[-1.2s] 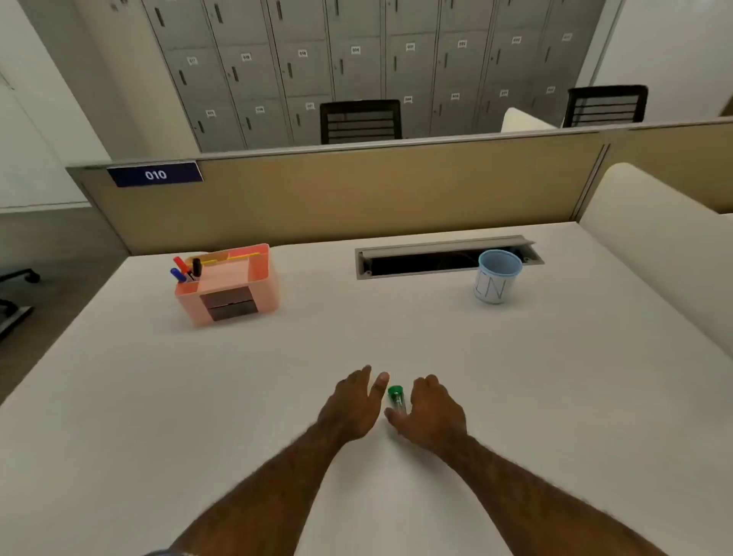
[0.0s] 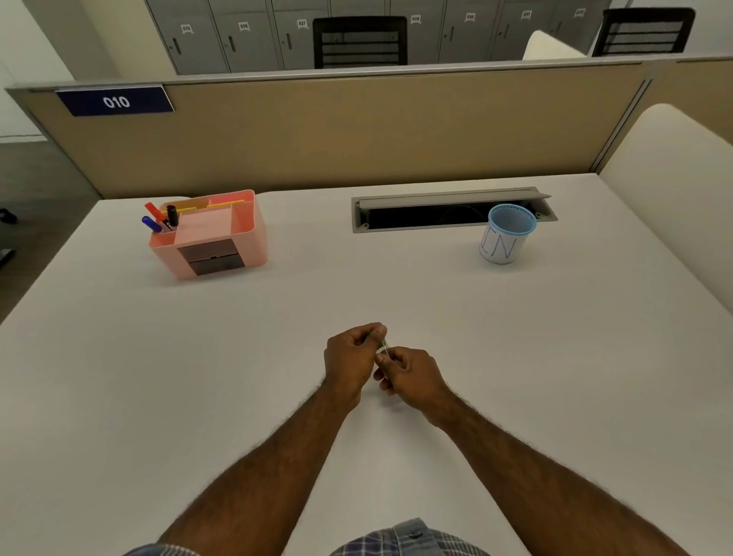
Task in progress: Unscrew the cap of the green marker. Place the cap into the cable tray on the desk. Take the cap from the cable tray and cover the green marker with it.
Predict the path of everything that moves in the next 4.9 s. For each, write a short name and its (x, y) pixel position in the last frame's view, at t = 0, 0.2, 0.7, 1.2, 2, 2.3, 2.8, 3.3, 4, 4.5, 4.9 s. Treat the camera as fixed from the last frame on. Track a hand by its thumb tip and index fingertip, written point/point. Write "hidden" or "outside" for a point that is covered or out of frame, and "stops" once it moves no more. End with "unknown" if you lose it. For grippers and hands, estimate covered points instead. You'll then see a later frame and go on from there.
green cap: (380, 344) (378, 342) (367, 330) (357, 318) (355, 309) stops
clear tube-shaped marker body: (384, 354) (384, 356) (384, 351) (432, 275) (522, 214) (522, 210) (522, 216) (514, 192) (401, 294) (375, 320) (376, 319)
left hand: (381, 329)/(379, 326) (377, 330)/(379, 335) (364, 316)/(364, 320) (354, 303)/(358, 312) (351, 295)/(354, 304) (351, 296)/(355, 305) (352, 296)/(355, 306) (351, 294)/(354, 303) (350, 294)/(354, 303) (353, 301)/(356, 307) (354, 300)/(358, 300)
right hand: (378, 352)/(373, 366) (374, 355)/(372, 367) (383, 360)/(382, 359) (426, 285)/(440, 260) (524, 221)/(540, 189) (524, 221)/(527, 205) (520, 219)/(531, 204) (508, 193)/(512, 200) (400, 299)/(400, 289) (369, 323)/(371, 311) (366, 317)/(368, 306)

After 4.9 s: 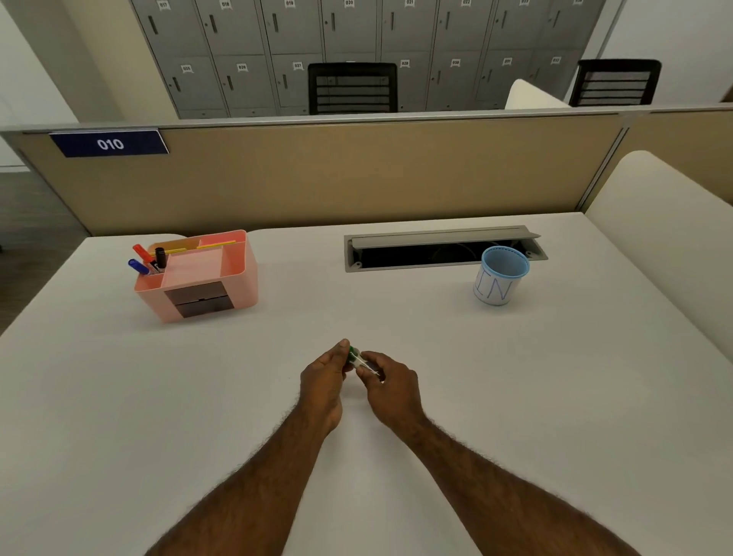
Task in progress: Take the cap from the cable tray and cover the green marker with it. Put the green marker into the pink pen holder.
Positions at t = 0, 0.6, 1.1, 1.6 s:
green cap: (353, 354) (348, 365) (268, 280) (213, 248)
clear tube-shaped marker body: (369, 367) (354, 376) (264, 300) (191, 249)
left hand: (346, 346)/(351, 345) (345, 355)/(348, 350) (205, 296)/(193, 289) (193, 304)/(166, 279)
right hand: (359, 366)/(361, 353) (342, 379)/(349, 375) (262, 302)/(265, 283) (202, 258)/(205, 248)

